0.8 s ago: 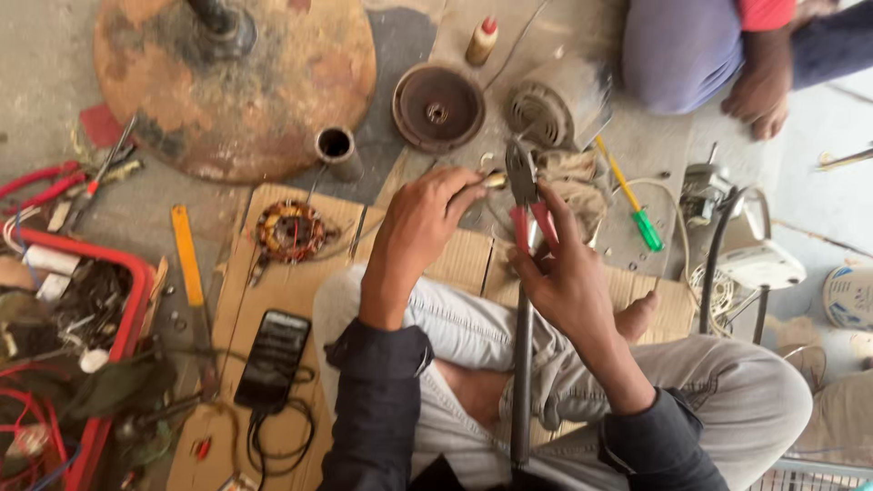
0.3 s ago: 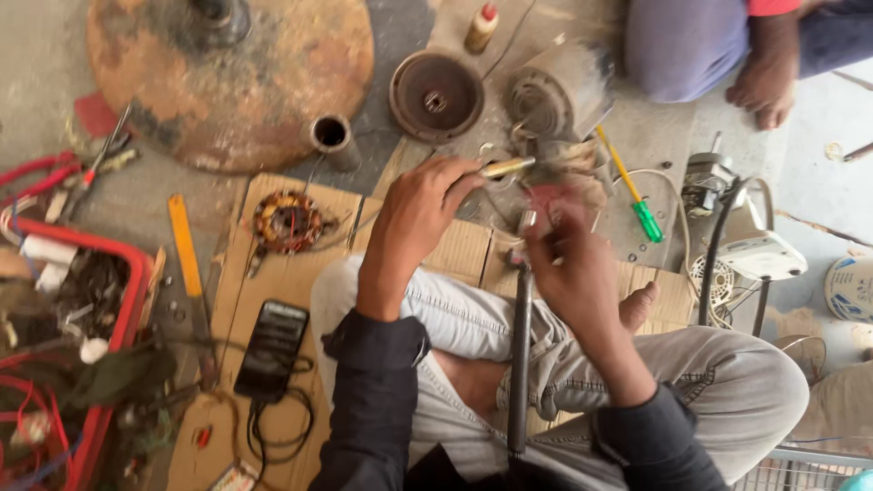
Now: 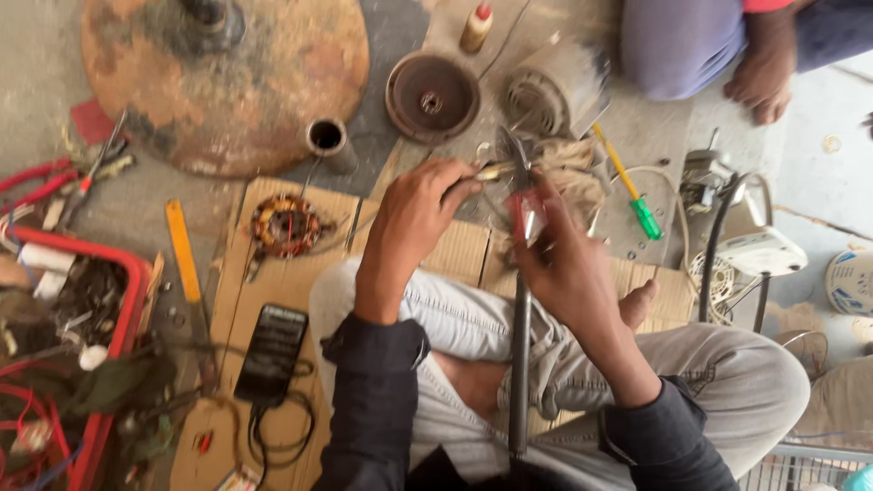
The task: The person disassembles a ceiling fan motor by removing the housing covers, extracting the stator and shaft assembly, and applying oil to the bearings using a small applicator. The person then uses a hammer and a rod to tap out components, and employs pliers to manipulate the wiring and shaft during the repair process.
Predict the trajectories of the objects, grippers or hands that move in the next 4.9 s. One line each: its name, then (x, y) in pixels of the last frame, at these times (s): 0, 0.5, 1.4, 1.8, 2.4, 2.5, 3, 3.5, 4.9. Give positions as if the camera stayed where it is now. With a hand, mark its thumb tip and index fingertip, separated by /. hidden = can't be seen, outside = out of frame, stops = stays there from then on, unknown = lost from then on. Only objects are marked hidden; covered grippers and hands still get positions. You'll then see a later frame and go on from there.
red-handled pliers: (528, 195) (556, 197) (528, 204) (564, 192) (572, 196) (529, 199) (557, 193) (568, 187) (565, 199)
right hand: (528, 233)/(566, 166) (525, 241)/(548, 202) (525, 243)/(568, 185) (523, 241)/(558, 184) (523, 244)/(569, 183) (525, 243)/(570, 179) (529, 230)/(563, 182) (521, 241)/(567, 176) (526, 238)/(574, 182)

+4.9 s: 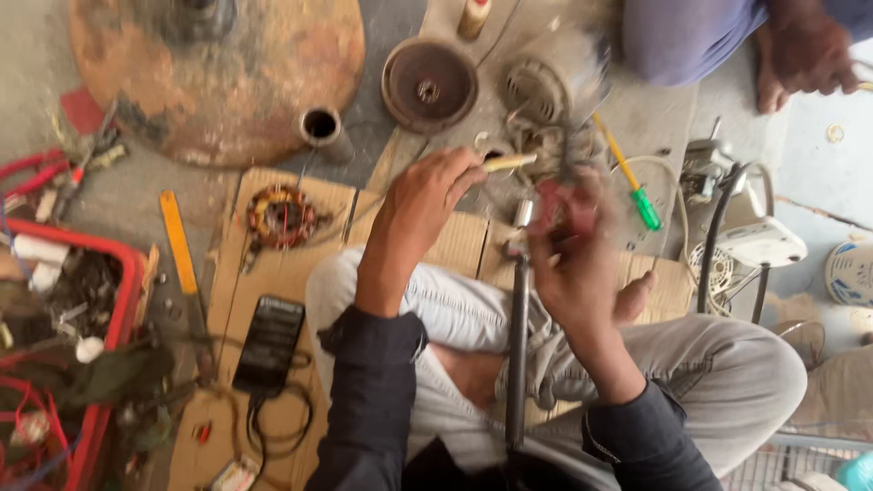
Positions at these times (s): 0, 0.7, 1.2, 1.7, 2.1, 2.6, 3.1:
red-handled pliers: (569, 188) (545, 196) (521, 200) (562, 202) (531, 187) (573, 179) (592, 170)
right hand: (530, 227)/(578, 170) (527, 240)/(567, 176) (521, 238)/(564, 171) (529, 270)/(584, 197) (529, 239)/(579, 198) (535, 236)/(583, 202) (536, 236)/(586, 194)

